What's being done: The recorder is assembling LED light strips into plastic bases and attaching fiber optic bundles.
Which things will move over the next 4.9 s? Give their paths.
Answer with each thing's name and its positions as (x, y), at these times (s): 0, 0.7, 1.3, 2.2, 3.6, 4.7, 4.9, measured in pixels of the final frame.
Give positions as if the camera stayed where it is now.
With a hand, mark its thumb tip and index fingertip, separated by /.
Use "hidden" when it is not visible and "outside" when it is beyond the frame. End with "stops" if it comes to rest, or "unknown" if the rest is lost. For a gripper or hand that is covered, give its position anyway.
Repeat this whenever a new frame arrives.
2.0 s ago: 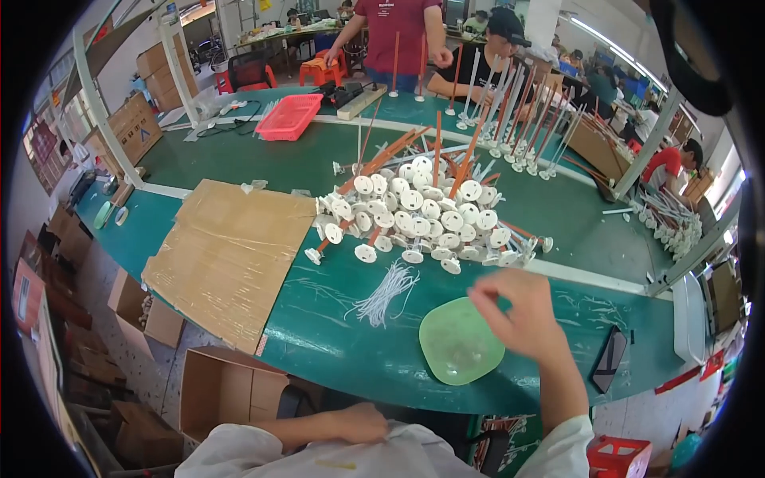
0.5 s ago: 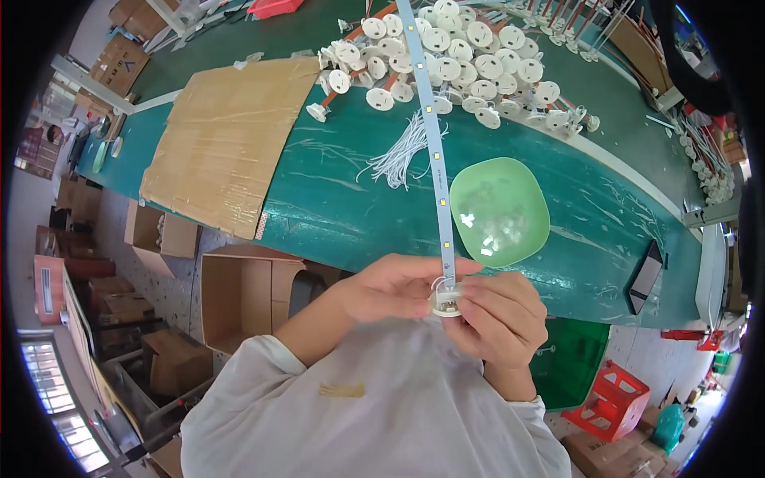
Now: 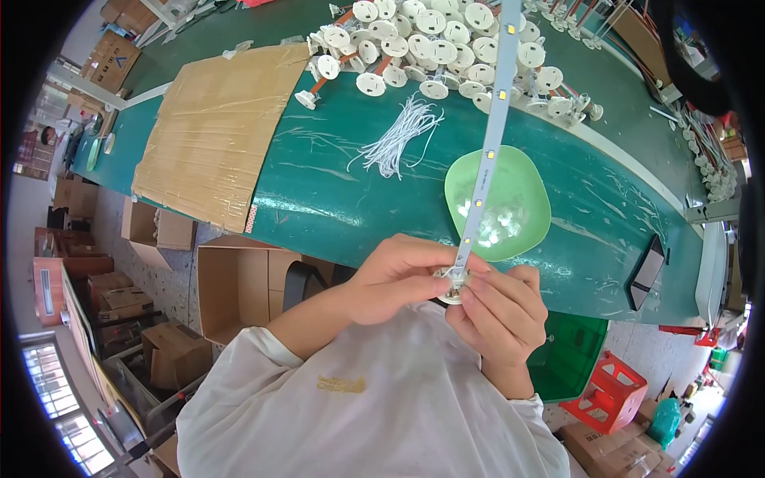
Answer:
LED strip with white round base: (493, 146) (451, 161) (424, 148) (448, 151) (314, 113) (447, 59) (466, 61)
small clear plastic tab: hidden hidden hidden hidden (464, 225) (467, 228) (467, 241)
left hand: (446, 282)/(485, 260) (434, 311)/(474, 270) (425, 292)/(460, 246) (404, 312)/(451, 264) (372, 246)/(379, 205) (470, 196)/(494, 153) (470, 210)/(505, 173)
right hand: (463, 289)/(469, 295) (471, 288)/(473, 288) (474, 273)/(486, 266) (514, 222)/(515, 192) (486, 220)/(486, 214) (478, 231)/(491, 223) (473, 237)/(497, 229)

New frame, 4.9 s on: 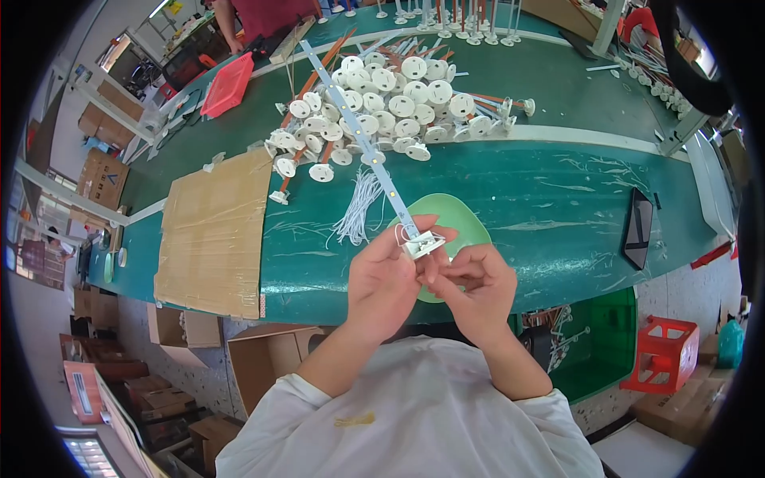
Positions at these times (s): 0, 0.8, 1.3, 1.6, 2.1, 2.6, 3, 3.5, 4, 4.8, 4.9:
LED strip with white round base: (362, 143) (304, 185) (261, 218) (265, 256) (278, 274) (325, 221) (363, 200) (355, 202) (341, 210) (304, 204) (284, 236)
small clear plastic tab: (428, 278) (404, 287) (393, 288) (384, 288) (405, 310) hidden hidden hidden hidden hidden hidden
left hand: (401, 256)/(430, 215) (363, 289)/(383, 241) (370, 303)/(370, 249) (373, 312)/(363, 263) (399, 324)/(382, 280) (391, 339)/(405, 293) (416, 343)/(432, 283) (431, 332)/(446, 277) (417, 339)/(431, 282) (417, 333)/(426, 276) (413, 317)/(413, 272)
right hand: (432, 274)/(450, 260) (410, 294)/(415, 284) (424, 290)/(423, 289) (407, 285)/(405, 284) (416, 303)/(416, 300) (417, 320)/(413, 316) (439, 325)/(434, 319) (450, 316)/(446, 302) (438, 323)/(436, 312) (429, 317)/(431, 309) (429, 304)/(428, 296)

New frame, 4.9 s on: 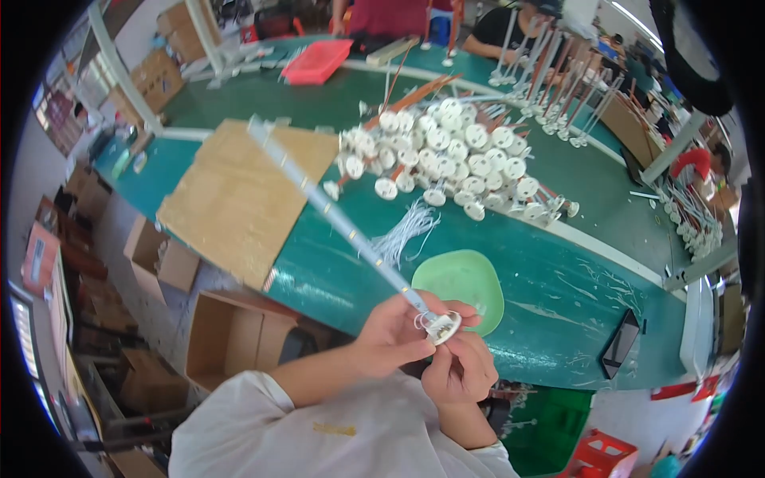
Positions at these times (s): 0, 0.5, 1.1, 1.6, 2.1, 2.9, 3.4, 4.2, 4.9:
LED strip with white round base: (347, 227) (358, 231) (311, 293) (326, 304) (350, 295) (343, 281) (332, 278) (294, 201) (261, 170)
small clear plastic tab: hidden hidden (428, 353) (427, 348) (425, 331) (420, 327) hidden hidden hidden
left hand: (436, 347)/(451, 309) (427, 322)/(437, 286) (420, 368)/(422, 331) (407, 358)/(401, 316) (410, 340)/(404, 302) (409, 337)/(405, 299) (416, 340)/(413, 304) (349, 312)/(361, 279) (269, 220)/(253, 206)
right hand: (446, 340)/(451, 334) (443, 323)/(445, 322) (438, 355)/(444, 357) (441, 350)/(446, 352) (435, 334)/(441, 333) (433, 331)/(437, 328) (434, 328)/(439, 322) (354, 312)/(354, 302) (412, 108)/(408, 102)

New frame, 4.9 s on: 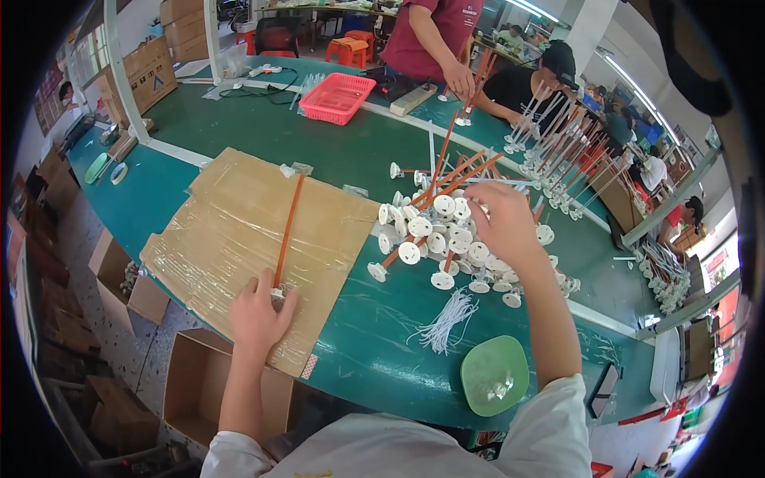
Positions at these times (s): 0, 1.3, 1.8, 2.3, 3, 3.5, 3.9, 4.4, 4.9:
LED strip with white round base: hidden hidden (471, 196) (548, 233) (575, 230) (586, 228) (572, 226) (594, 236) (579, 234)
left hand: (295, 293)/(276, 274) (270, 295)/(253, 270) (274, 283)/(258, 257) (522, 332)/(531, 311) (533, 355)/(563, 317) (545, 339)/(573, 312) (545, 338)/(572, 307) (529, 335)/(557, 294) (528, 347)/(559, 288)
right hand: (478, 201)/(475, 194) (473, 219)/(474, 200) (462, 243)/(463, 234) (537, 335)/(552, 316) (551, 346)/(567, 345) (545, 351)/(555, 339) (552, 337)/(564, 335) (549, 328)/(555, 315) (559, 315)/(563, 307)

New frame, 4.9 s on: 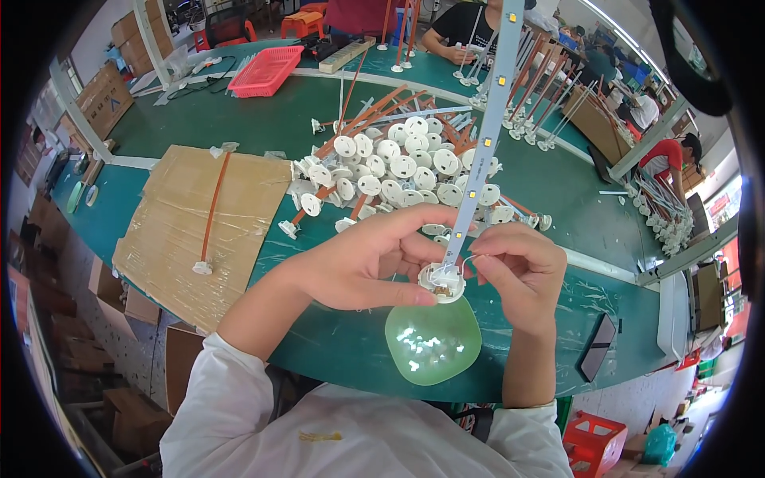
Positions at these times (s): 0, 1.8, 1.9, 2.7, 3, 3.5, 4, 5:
LED strip with white round base: (488, 143) outside outside outside hidden hidden hidden hidden
LED strip with white round base: hidden hidden hidden hidden hidden hidden (361, 137) (529, 84)
left hand: (430, 305)/(470, 221) (313, 15)/(300, 3) (312, 13)/(297, 2) (280, 17)/(243, 14) (283, 8)/(235, 9) (326, 256)/(317, 285) (317, 330)/(303, 344) (457, 284)/(494, 246)
right hand: (481, 260)/(479, 248) (582, 285)/(597, 274) (582, 286)/(596, 274) (572, 281)/(584, 268) (572, 276)/(591, 260) (487, 152)/(483, 143) (364, 151)/(359, 138) (464, 277)/(484, 266)

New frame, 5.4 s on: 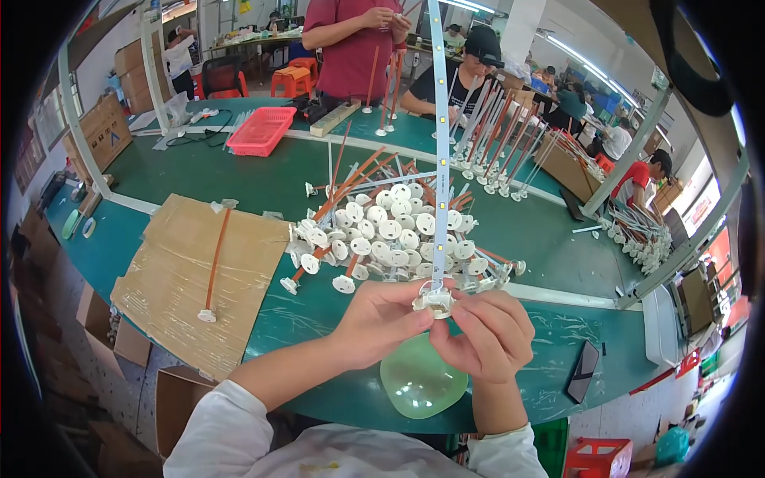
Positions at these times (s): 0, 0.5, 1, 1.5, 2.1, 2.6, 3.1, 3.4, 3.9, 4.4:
LED strip with white round base: (442, 161) (434, 171) (443, 173) (523, 231) (484, 199) (358, 259) (405, 283) (420, 287) (388, 278) (381, 364)
left hand: (431, 316)/(456, 281) (425, 328)/(450, 285) (429, 321)/(451, 285) (410, 340)/(438, 301) (417, 306)/(443, 279) (342, 337)/(370, 316) (402, 362)/(421, 337) (410, 359)/(440, 341) (408, 366)/(426, 333) (427, 383)/(433, 341)
right hand: (443, 308)/(461, 305) (446, 316)/(459, 314) (447, 313)/(456, 311) (440, 339)/(443, 326) (442, 379)/(432, 360) (430, 387)/(427, 383) (437, 390)/(450, 378) (428, 395)/(441, 382) (426, 389)/(432, 385) (441, 385)/(448, 383)

